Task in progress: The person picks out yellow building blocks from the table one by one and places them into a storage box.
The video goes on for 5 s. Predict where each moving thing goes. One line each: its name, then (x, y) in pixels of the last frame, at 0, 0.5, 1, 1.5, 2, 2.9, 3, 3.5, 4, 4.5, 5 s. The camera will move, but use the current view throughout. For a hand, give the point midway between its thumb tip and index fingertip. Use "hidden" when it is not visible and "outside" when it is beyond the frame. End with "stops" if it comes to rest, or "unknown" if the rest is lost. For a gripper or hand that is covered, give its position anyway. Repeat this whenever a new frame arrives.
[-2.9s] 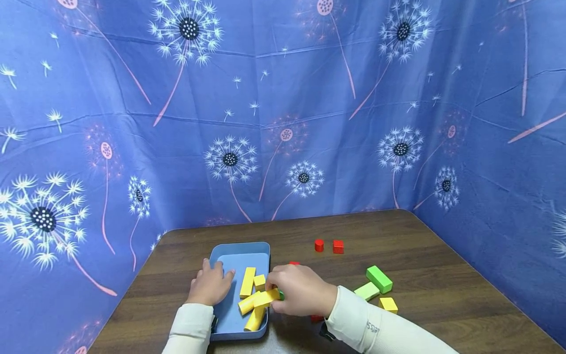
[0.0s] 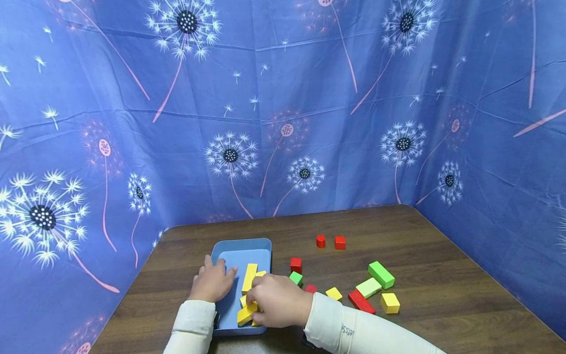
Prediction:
yellow rectangular block: (248, 314) (247, 314) (240, 316) (236, 318) stops
right hand: (253, 316) (257, 315) (255, 317) (258, 317) (261, 313) (282, 302) (284, 302) (290, 298) (302, 285) (313, 277) (322, 289)

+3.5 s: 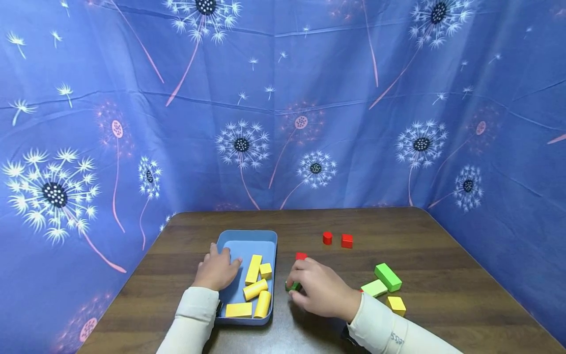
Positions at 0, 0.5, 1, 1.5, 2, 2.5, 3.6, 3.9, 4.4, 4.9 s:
yellow cube block: (338, 296) (338, 296) (338, 296) (338, 296) (335, 294) (336, 293) (332, 284) (328, 282) (315, 275) (296, 270)
left hand: (237, 258) (237, 257) (237, 256) (237, 257) (234, 253) (231, 253) (226, 250) stops
right hand: (295, 294) (307, 282) (319, 275) (328, 288) (337, 301) (343, 300) (338, 289) (335, 286) (317, 281) (297, 277)

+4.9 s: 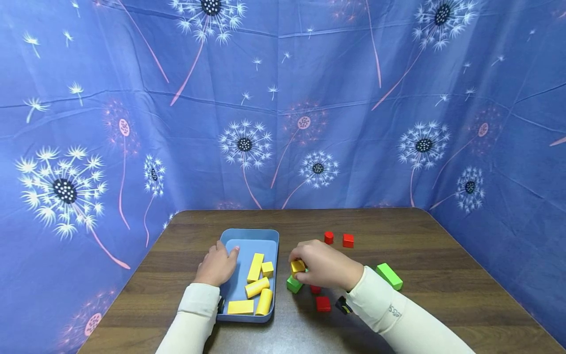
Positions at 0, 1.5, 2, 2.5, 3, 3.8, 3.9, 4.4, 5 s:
yellow cube block: (298, 267) (266, 271) (255, 271) (245, 278) (241, 280) (238, 283) (239, 285) stops
left hand: (229, 247) (223, 250) (222, 255) stops
right hand: (299, 275) (265, 278) (255, 277) (244, 284) (240, 286) (238, 290) (238, 290) stops

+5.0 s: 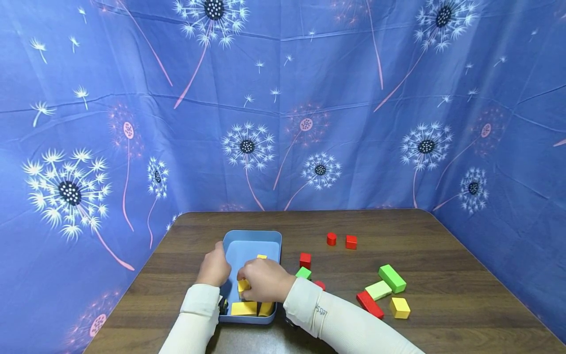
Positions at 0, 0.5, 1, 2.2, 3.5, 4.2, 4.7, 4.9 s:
right hand: (245, 292) (248, 287) (259, 286) (319, 298) (390, 300) (399, 309) (402, 313) (403, 313)

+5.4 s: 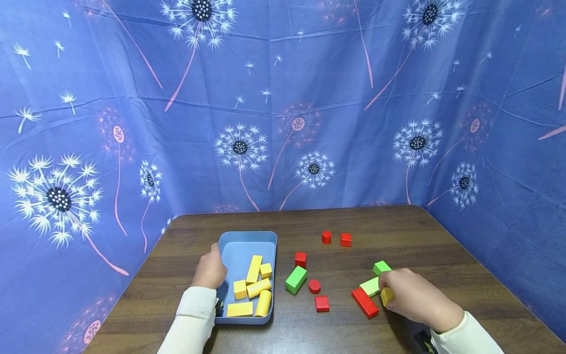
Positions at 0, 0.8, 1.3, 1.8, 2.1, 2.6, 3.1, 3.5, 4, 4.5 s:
yellow cube block: (387, 296) (361, 283) (340, 277) (321, 273) (308, 271) (291, 270) (276, 270) (269, 269) (257, 267) (247, 268)
right hand: (394, 302) (369, 291) (347, 282) (326, 278) (315, 275) (295, 273) (280, 274) (272, 272) (261, 271) (252, 271)

